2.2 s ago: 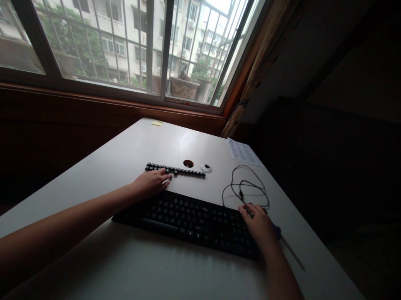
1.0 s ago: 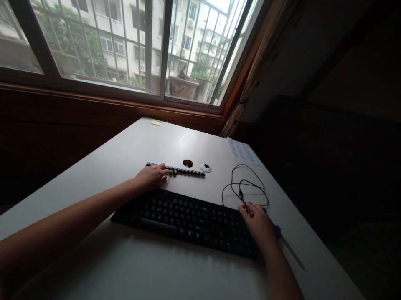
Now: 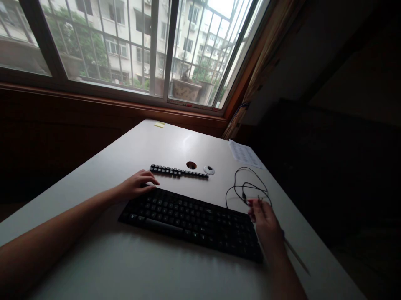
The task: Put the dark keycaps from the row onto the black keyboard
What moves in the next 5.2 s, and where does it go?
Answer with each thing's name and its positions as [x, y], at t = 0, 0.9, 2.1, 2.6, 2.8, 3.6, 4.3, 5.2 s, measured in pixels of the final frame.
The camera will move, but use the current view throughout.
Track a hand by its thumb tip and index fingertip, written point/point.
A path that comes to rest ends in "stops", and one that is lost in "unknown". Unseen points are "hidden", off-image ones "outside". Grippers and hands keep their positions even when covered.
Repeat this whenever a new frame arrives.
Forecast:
keycap puller with black handle: [231, 207] [183, 195] [186, 196] [185, 198] [185, 199] [185, 198] [185, 197] [178, 199]
dark keycap: hidden hidden hidden hidden hidden hidden [167, 208] [165, 198]
left hand: [154, 187]/[158, 186] [152, 189]/[154, 189] [165, 203]/[172, 192] [162, 205]/[169, 198] [160, 208]/[169, 199] [159, 213]/[170, 201] [162, 211]/[172, 196] [159, 204]/[162, 190]

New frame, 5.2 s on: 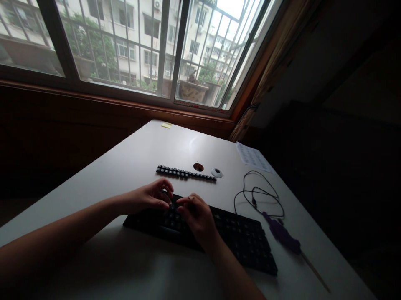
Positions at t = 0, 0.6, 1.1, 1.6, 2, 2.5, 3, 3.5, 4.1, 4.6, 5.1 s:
keycap puller with black handle: [188, 203] [197, 200] [199, 179] [198, 181] [201, 181] [198, 184] stops
dark keycap: [174, 202] [185, 196] [191, 179] [192, 180] [192, 180] [191, 179] [190, 178] [190, 178] stops
left hand: [168, 207]/[170, 192] [168, 192]/[170, 190] [150, 169]/[151, 168] [151, 173]/[152, 171] [151, 174]/[152, 171] stops
right hand: [181, 209]/[179, 205] [185, 204]/[185, 197] [193, 181]/[193, 177] [194, 182]/[192, 178] [198, 181]/[194, 178] [195, 184]/[191, 179] stops

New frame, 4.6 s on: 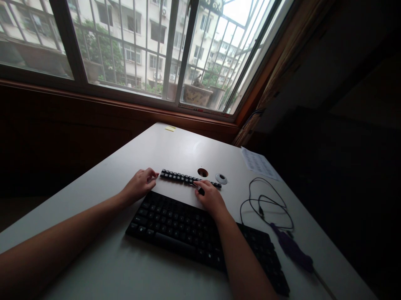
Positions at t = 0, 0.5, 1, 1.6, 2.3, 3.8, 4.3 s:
keycap puller with black handle: [201, 191] [201, 191] [200, 192] [200, 191] [201, 191] [205, 178] [204, 198]
left hand: [154, 181]/[157, 179] [154, 182]/[158, 179] [154, 182]/[158, 179] [155, 182]/[158, 178] [155, 182]/[158, 178] [156, 178]/[157, 178] [165, 191]/[159, 198]
right hand: [198, 191]/[193, 183] [197, 191]/[193, 183] [196, 192]/[193, 183] [196, 192]/[192, 183] [197, 191]/[193, 182] [203, 179]/[199, 180] [203, 198]/[199, 198]

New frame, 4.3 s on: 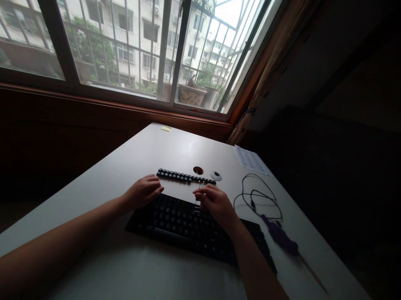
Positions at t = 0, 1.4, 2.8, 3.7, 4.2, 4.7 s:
keycap puller with black handle: [199, 193] [210, 196] [195, 205] [195, 203] [196, 203] [198, 201]
left hand: [163, 188]/[157, 196] [165, 195]/[157, 203] [174, 212]/[180, 202] [174, 216]/[180, 205] stops
right hand: [198, 194]/[195, 194] [205, 197]/[206, 203] [188, 210]/[186, 208] [189, 209]/[188, 207] [191, 207]/[189, 207] [192, 206]/[191, 205]

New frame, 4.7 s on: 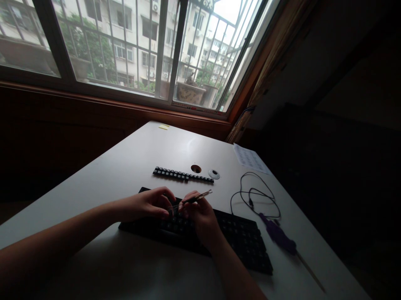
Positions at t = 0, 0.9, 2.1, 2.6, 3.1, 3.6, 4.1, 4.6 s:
keycap puller with black handle: [193, 199] [206, 195] [206, 200] [199, 182] [196, 182] [201, 181] [198, 188] [197, 187]
dark keycap: [174, 210] [172, 209] [193, 195] [193, 183] [192, 184] [191, 183] [191, 182] [190, 180]
left hand: [169, 215]/[175, 203] [169, 207]/[173, 197] [163, 189]/[166, 189] [146, 172]/[148, 170] [145, 173]/[148, 171] stops
right hand: [187, 204]/[186, 203] [201, 197]/[199, 198] [196, 199]/[194, 193] [196, 186]/[195, 183] [194, 185]/[193, 182] [199, 183]/[195, 179] [200, 191]/[192, 182] [199, 190]/[192, 179]

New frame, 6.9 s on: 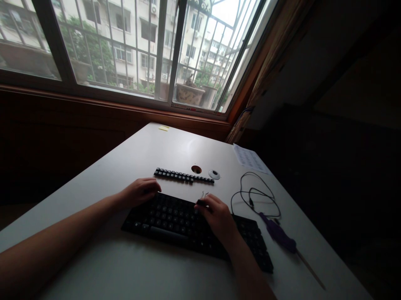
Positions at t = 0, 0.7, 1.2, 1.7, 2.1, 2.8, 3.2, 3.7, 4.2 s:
keycap puller with black handle: [202, 202] [204, 199] [206, 204] [208, 202] [204, 200] [205, 200] [210, 197] [207, 199] [198, 205]
left hand: [155, 193]/[160, 194] [153, 193]/[160, 193] [153, 192]/[159, 193] [154, 192]/[160, 193] [154, 192]/[160, 193] [154, 193]/[160, 193] [154, 192]/[160, 193] [154, 192]/[161, 192] [170, 206]/[175, 199]
right hand: [197, 206]/[198, 209] [200, 202]/[201, 207] [197, 202]/[197, 205] [199, 201]/[200, 203] [195, 203]/[198, 206] [198, 202]/[203, 210] [203, 198]/[205, 206] [199, 202]/[198, 204] [186, 211]/[185, 207]

